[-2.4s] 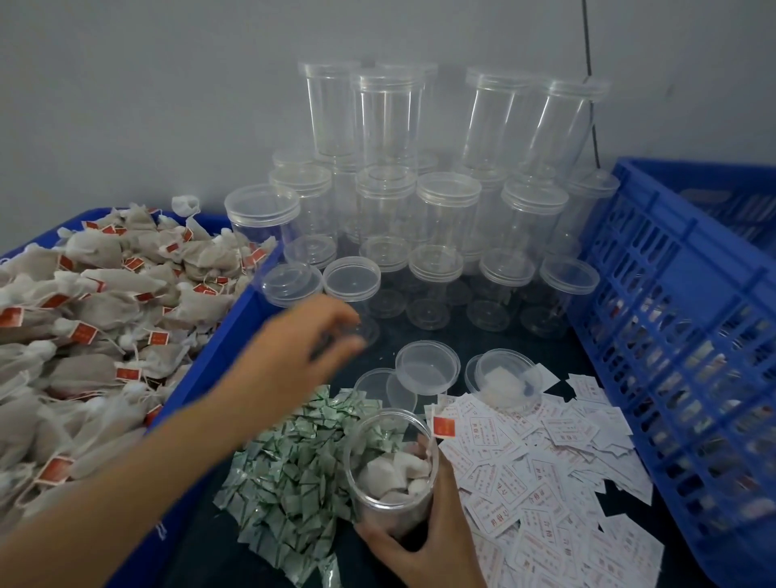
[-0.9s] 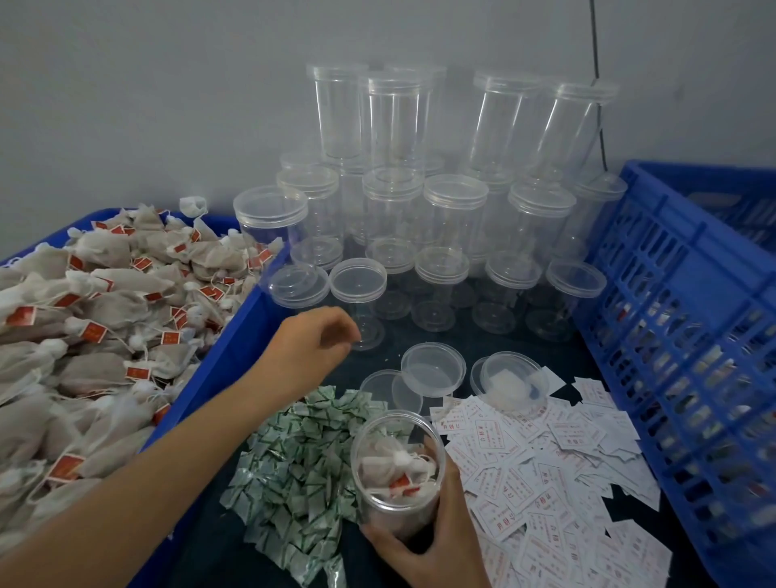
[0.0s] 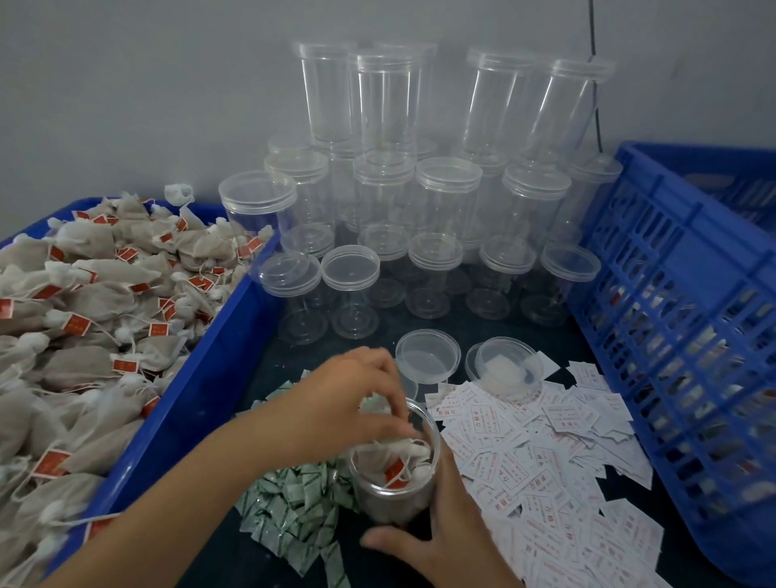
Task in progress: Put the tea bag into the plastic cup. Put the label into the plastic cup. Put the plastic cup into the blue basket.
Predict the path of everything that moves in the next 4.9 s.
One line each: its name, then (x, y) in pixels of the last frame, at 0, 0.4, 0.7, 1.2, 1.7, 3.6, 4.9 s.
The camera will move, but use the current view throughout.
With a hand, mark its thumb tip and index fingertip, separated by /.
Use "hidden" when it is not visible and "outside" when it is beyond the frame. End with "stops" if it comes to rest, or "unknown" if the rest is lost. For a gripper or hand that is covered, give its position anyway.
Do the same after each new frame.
clear plastic cup: (393, 464) (402, 460) (397, 457) (397, 457) (427, 432) hidden hidden
clear plastic cup: (566, 113) (566, 113) (566, 113) (566, 113) (566, 113) (566, 113) (432, 384)
clear round lid: (580, 68) (580, 68) (580, 68) (580, 68) (580, 68) (580, 68) (442, 354)
white printed label: hidden hidden (452, 445) (437, 383) (439, 420) hidden hidden
left hand: (416, 437)/(409, 431) (452, 519)/(433, 391) (438, 505)/(403, 388) (437, 499)/(397, 387) (477, 492)/(431, 376) (697, 307)/outside (486, 459)/(441, 354)
right hand: (359, 539)/(411, 416) (458, 451)/(464, 424) (437, 443)/(447, 431) (438, 395)/(429, 367) (410, 464)/(408, 346) (698, 141)/(689, 157) (398, 397)/(440, 340)

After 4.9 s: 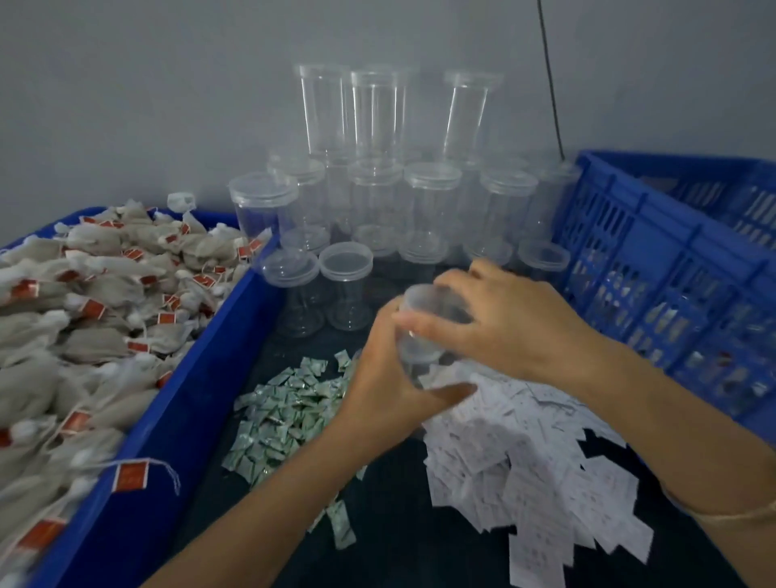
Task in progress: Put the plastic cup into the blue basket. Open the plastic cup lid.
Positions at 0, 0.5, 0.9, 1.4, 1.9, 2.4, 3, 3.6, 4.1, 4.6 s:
clear plastic cup: (427, 337) (404, 462) (400, 450) (429, 448) (438, 451) (408, 427) (395, 438) (390, 424) (393, 427) (392, 432)
clear round lid: (434, 306) (405, 426) (399, 424) (444, 426) (462, 433) (491, 375) (494, 334) (461, 321) stops
left hand: (475, 395)/(433, 309) (438, 486)/(413, 393) (437, 492)/(401, 398) (456, 495)/(433, 398) (459, 492)/(446, 396) (433, 484)/(408, 385) (423, 533)/(361, 369) (202, 322)/(209, 315) (184, 321)/(195, 321) (184, 331)/(187, 334)
right hand: (399, 329)/(432, 302) (434, 470)/(369, 459) (375, 465)/(360, 410) (399, 468)/(406, 387) (490, 468)/(405, 427) (501, 420)/(447, 369) (462, 339)/(481, 320) (349, 486)/(409, 374) (354, 480)/(410, 380) (357, 486)/(413, 383)

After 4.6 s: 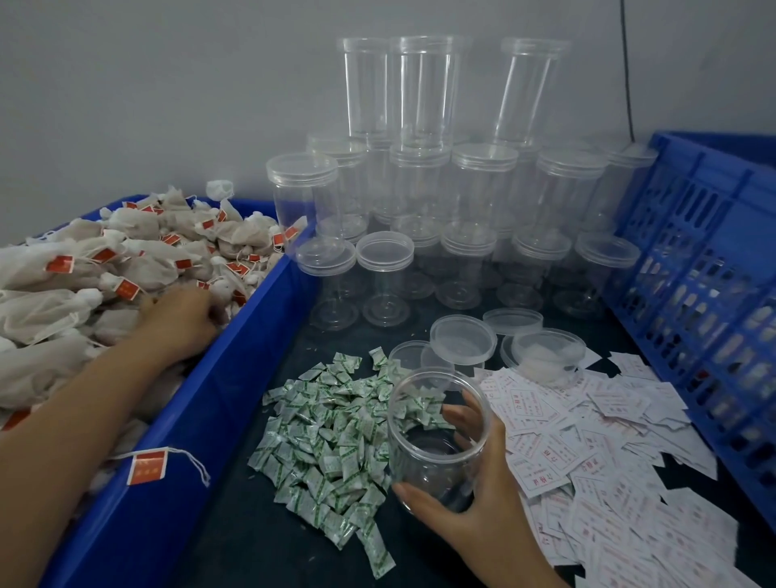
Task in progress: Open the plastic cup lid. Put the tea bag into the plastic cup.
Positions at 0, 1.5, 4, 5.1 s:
tea bag with red tag: hidden (441, 456) (449, 476) (449, 479)
left hand: (214, 319)/(218, 322) (218, 302)/(216, 302) (222, 308)/(220, 303) (200, 319)/(205, 316)

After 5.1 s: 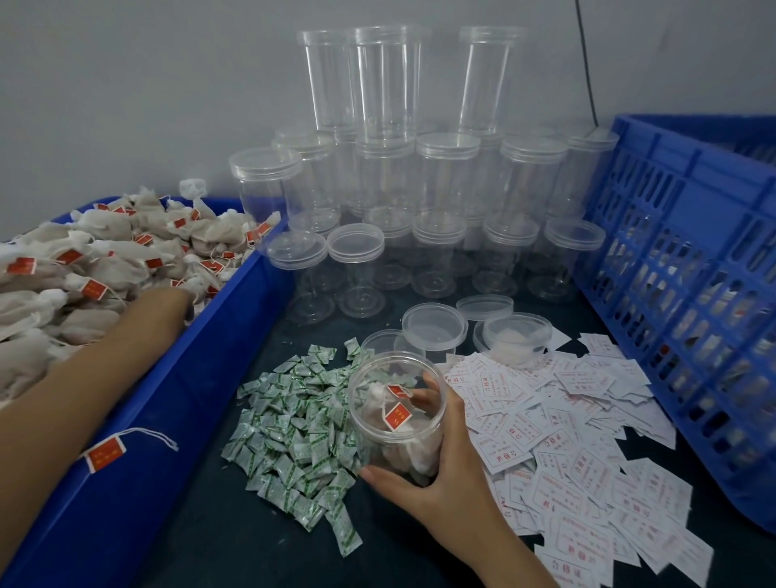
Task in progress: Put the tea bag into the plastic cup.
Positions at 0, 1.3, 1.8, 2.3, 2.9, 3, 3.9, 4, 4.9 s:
tea bag with red tag: (393, 418) (395, 438) (396, 437) (397, 440) hidden hidden hidden hidden hidden
tea bag with red tag: hidden hidden hidden (365, 338) (406, 411) (407, 411) (408, 411) (409, 414) (395, 411)
small green sachet: hidden hidden hidden hidden (322, 374) (328, 369) (381, 360) (413, 378) (407, 402)
left hand: (173, 317)/(179, 314) (225, 264)/(237, 251) (180, 315)/(184, 306) (390, 327)/(393, 314) (325, 379)/(322, 369) (327, 368)/(324, 365) (394, 340)/(399, 335) (411, 361)/(411, 316) (434, 446)/(383, 356)
right hand: (359, 483)/(419, 369) (360, 478)/(420, 370) (361, 479)/(419, 372) (362, 474)/(417, 371) (361, 474)/(417, 370) (360, 475)/(417, 369) (362, 473)/(416, 369) (360, 471)/(415, 368) (484, 390)/(480, 385)

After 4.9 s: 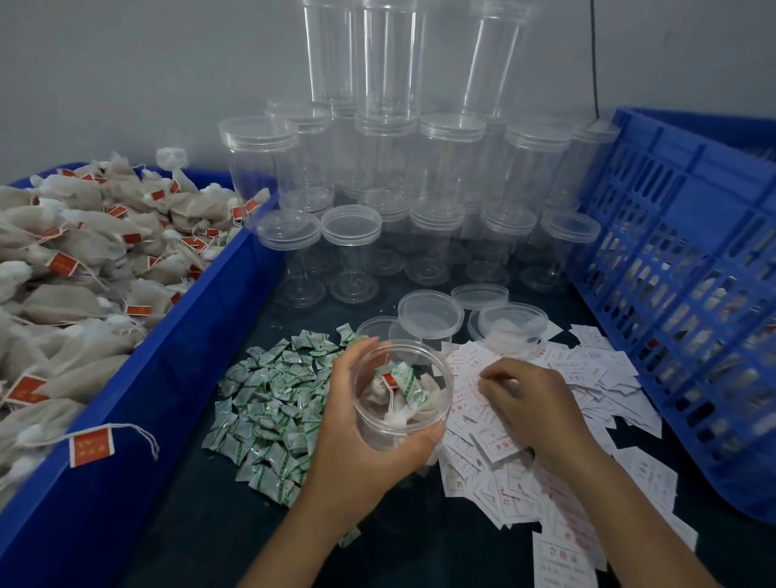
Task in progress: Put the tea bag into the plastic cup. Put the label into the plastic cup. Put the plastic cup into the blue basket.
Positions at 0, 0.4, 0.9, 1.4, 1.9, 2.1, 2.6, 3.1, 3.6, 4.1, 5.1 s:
clear plastic cup: (401, 398) (402, 400) (401, 400) (602, 227) outside outside outside hidden hidden hidden hidden
clear plastic cup: (530, 173) (530, 173) (530, 173) (530, 173) (530, 173) (530, 173) (530, 173) (530, 173) (530, 173) (525, 165) (404, 422)
clear round lid: (537, 133) (537, 133) (537, 133) (537, 133) (537, 133) (537, 133) (537, 133) (537, 133) (537, 133) (535, 130) (410, 402)
small green sachet: (413, 390) (412, 390) (391, 375) hidden hidden hidden hidden hidden hidden hidden hidden
white printed label: (495, 386) (430, 305) (400, 408) (599, 240) outside outside outside hidden hidden hidden hidden
left hand: (442, 436)/(388, 343) (441, 429)/(388, 340) (443, 441)/(390, 342) (687, 291)/(621, 182) outside outside outside outside (686, 151)/(673, 129) (508, 169)/(506, 147) (466, 466)/(414, 367)
right hand: (481, 379)/(477, 374) (432, 319)/(426, 313) (437, 333)/(419, 328) (605, 223)/(597, 135) outside outside outside (769, 287)/(772, 290) (668, 99)/(662, 109) (507, 147)/(543, 113) (406, 473)/(392, 386)

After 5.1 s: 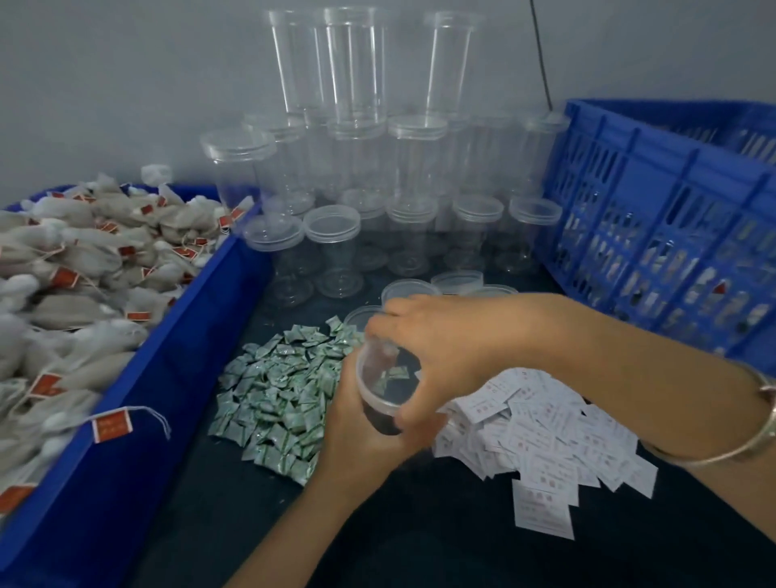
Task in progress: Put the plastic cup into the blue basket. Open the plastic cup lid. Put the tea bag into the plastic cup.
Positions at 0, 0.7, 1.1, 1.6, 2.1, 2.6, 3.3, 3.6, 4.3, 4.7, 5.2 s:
clear round lid: (393, 370) (458, 278) (446, 272) stops
tea bag with red tag: hidden hidden hidden hidden hidden (178, 245) (383, 415) (386, 415) (385, 414) (384, 417) (387, 420)
tea bag with red tag: hidden hidden hidden hidden hidden hidden hidden hidden (187, 276) (350, 275) (371, 398)
left hand: (445, 419)/(396, 340) (443, 414)/(387, 344) (448, 426)/(389, 345) (324, 255)/(289, 209) (175, 299)/(180, 316) (166, 208)/(173, 217) (255, 227)/(255, 225) (170, 305)/(160, 315) (187, 265)/(185, 274) (352, 279)/(348, 290) unknown
right hand: (392, 426)/(377, 358) (436, 281)/(470, 271) (433, 271)/(440, 273) (355, 461)/(394, 357) (347, 460)/(388, 364) (343, 454)/(384, 359) (344, 450)/(386, 357) (342, 453)/(385, 360) (344, 454)/(388, 360) (342, 452)/(384, 358) (345, 448)/(385, 360)

